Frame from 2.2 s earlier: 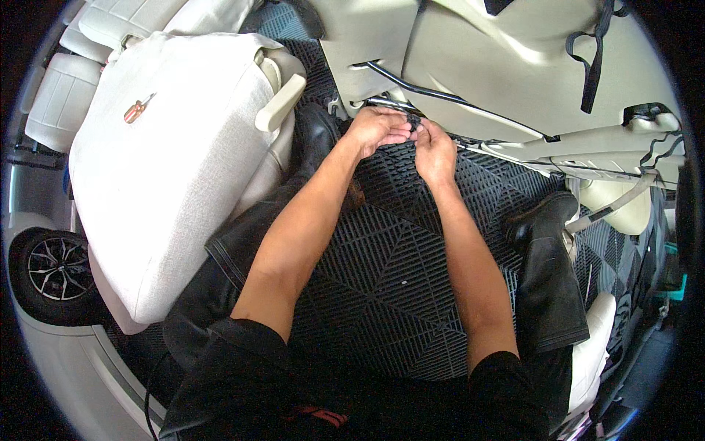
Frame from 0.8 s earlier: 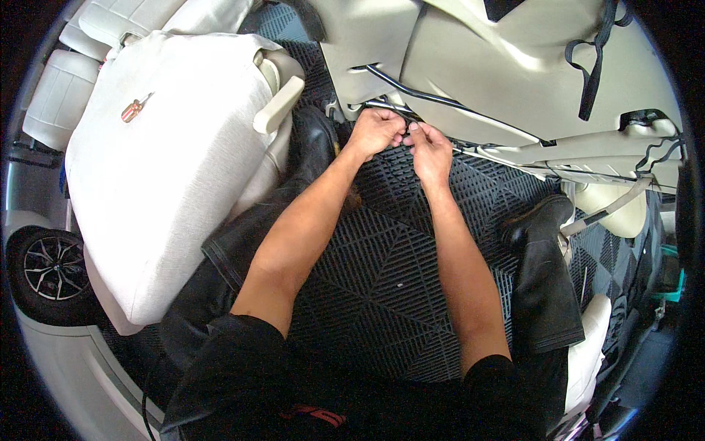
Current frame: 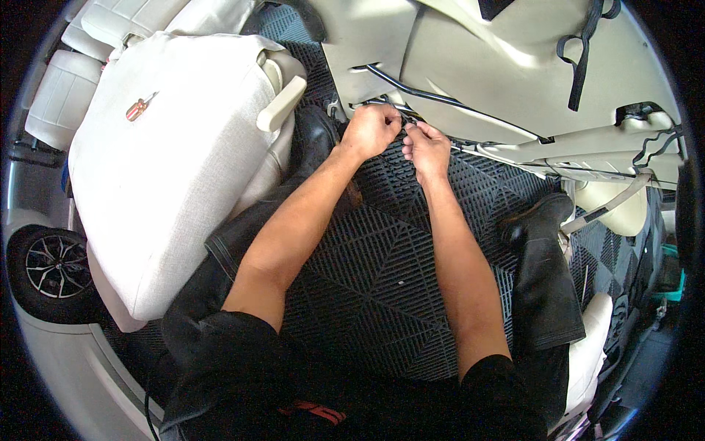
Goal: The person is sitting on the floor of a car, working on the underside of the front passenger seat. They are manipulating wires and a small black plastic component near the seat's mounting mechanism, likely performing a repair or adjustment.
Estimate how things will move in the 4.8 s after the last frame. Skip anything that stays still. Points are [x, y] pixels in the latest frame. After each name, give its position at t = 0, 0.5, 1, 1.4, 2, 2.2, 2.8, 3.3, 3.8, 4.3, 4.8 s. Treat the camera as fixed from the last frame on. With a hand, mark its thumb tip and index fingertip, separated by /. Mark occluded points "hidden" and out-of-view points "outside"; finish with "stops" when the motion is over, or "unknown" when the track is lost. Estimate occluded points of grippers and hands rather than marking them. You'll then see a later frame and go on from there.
thin black cord: [404, 123] [408, 121] [404, 121] [412, 124] [410, 121] [407, 121] [406, 118] [408, 121] [399, 127] [409, 139] [397, 149]
left hand: [396, 119]/[394, 114] [400, 122]/[397, 117] [394, 122]/[399, 111] [401, 123]/[399, 114] [406, 116]/[406, 121] [394, 115]/[393, 120] [401, 111]/[401, 118] [394, 115]/[400, 114] [384, 110]/[392, 120] [385, 141]/[400, 137] [398, 208]/[394, 223]
right hand: [409, 124]/[409, 124] [407, 123]/[409, 123] [406, 124]/[410, 123] [407, 127]/[411, 124] [409, 128]/[415, 122] [408, 128]/[414, 123] [408, 128]/[414, 123] [409, 128]/[415, 123] [401, 133]/[404, 118] [416, 145]/[409, 160] [393, 155]/[376, 150]

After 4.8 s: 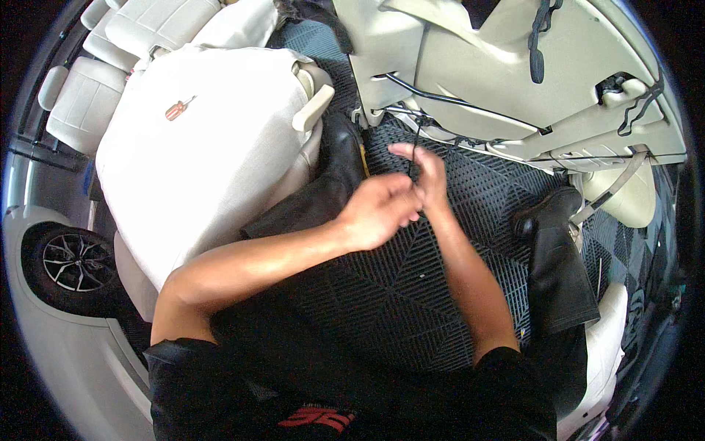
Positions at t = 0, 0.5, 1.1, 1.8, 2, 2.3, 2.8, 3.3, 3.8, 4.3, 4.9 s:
thin black cord: [415, 146] [413, 155] [396, 143] [410, 138] [419, 127] [429, 130] [419, 132] [424, 129] [431, 130] stops
left hand: [418, 194]/[415, 208] [394, 156]/[404, 186] [281, 245]/[282, 256] [365, 174]/[364, 149] [407, 116]/[397, 122] [425, 118]/[421, 129] [422, 124]/[427, 123] [419, 119]/[417, 118] [426, 121]/[415, 126] [428, 118]/[418, 125] [423, 122]/[414, 126]
right hand: [412, 153]/[397, 150] [371, 241]/[373, 303] [428, 136]/[434, 124] [433, 131]/[435, 125] [429, 130]/[431, 123] [429, 141]/[434, 125] [430, 122]/[423, 129] [431, 125]/[429, 128] [429, 129]/[425, 129] stops

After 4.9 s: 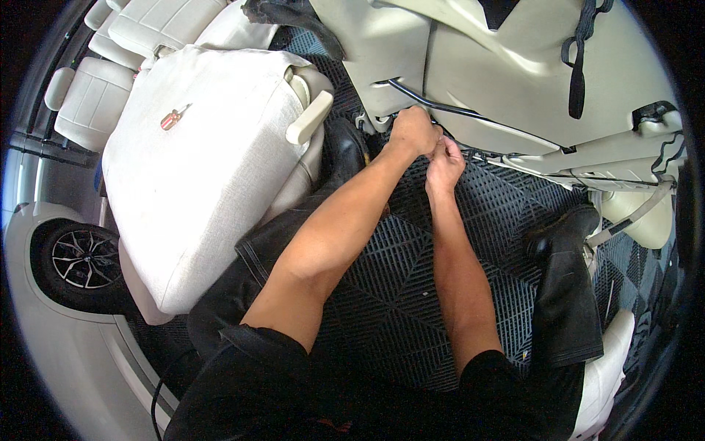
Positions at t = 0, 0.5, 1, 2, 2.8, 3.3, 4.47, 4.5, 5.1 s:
thin black cord: [442, 135] [444, 135] [442, 132] [446, 136] [433, 135] [431, 139] [430, 147] [424, 145] [438, 138]
left hand: [434, 129]/[424, 132] [433, 126]/[423, 126] [432, 126]/[425, 127] [437, 130]/[423, 131] [433, 127]/[426, 132] [428, 132]/[420, 140] [420, 145]/[423, 153] [417, 141]/[421, 152] [428, 150]/[436, 140]
right hand: [439, 134]/[435, 132] [436, 134]/[432, 132] [439, 133]/[434, 131] [440, 134]/[435, 133] [437, 133]/[436, 134] [430, 143]/[435, 140] [434, 149]/[430, 128] [434, 153]/[430, 127] [456, 124]/[444, 140]

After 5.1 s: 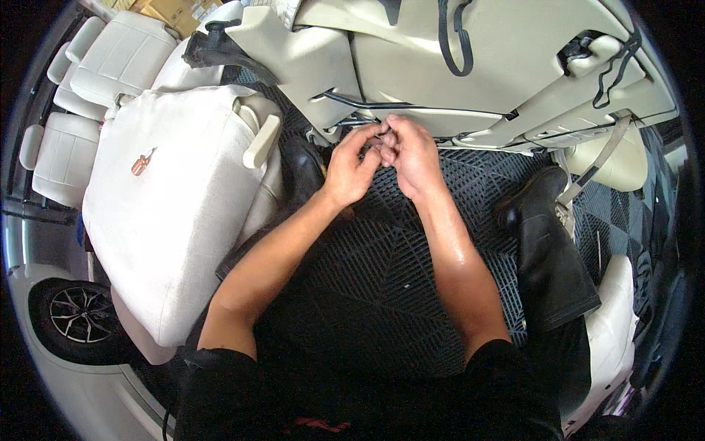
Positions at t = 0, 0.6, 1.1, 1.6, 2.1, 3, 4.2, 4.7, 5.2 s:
thin black cord: [381, 135] [319, 156] [384, 172] [361, 159] [357, 160] [354, 165] [357, 168] [365, 165] [361, 159]
left hand: [375, 148]/[382, 137] [285, 98]/[339, 108] [167, 179]/[209, 261] [370, 163]/[369, 161] [340, 190]/[342, 193] [336, 189]/[338, 190] [344, 197]/[341, 197] [349, 195]/[348, 198] [342, 185]/[340, 188]
right hand: [394, 117]/[385, 135] [324, 234]/[333, 251] [348, 216]/[362, 221] [325, 233]/[341, 241] [430, 137]/[430, 142] [351, 242]/[358, 240] [396, 199]/[413, 197] [416, 137]/[421, 147] [344, 265]/[352, 265]

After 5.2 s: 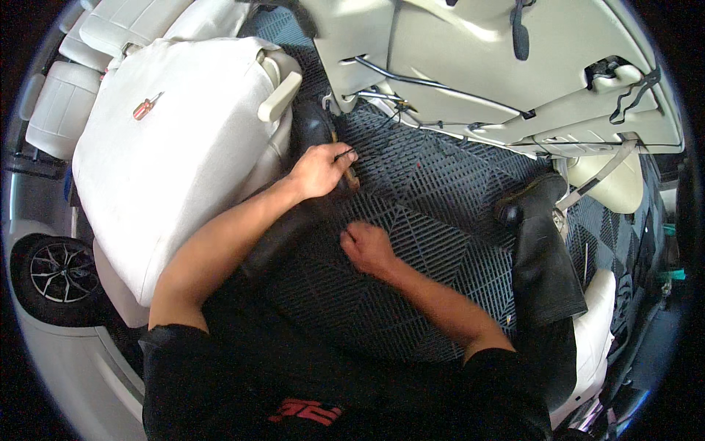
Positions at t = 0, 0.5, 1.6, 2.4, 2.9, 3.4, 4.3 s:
thin black cord: [373, 132] [364, 143] [385, 160] [398, 136] [401, 114] stops
left hand: [351, 155]/[348, 158] [344, 168]/[341, 170] [350, 216]/[344, 211] [405, 116]/[403, 112] [399, 116]/[399, 112] [403, 105]/[405, 109] [395, 106]/[391, 110]
right hand: [342, 238]/[349, 238] [406, 136]/[419, 132] [397, 117]/[390, 129] [396, 156]/[402, 159] [406, 114]/[406, 108] [406, 114]/[407, 106] [407, 108]/[406, 113]

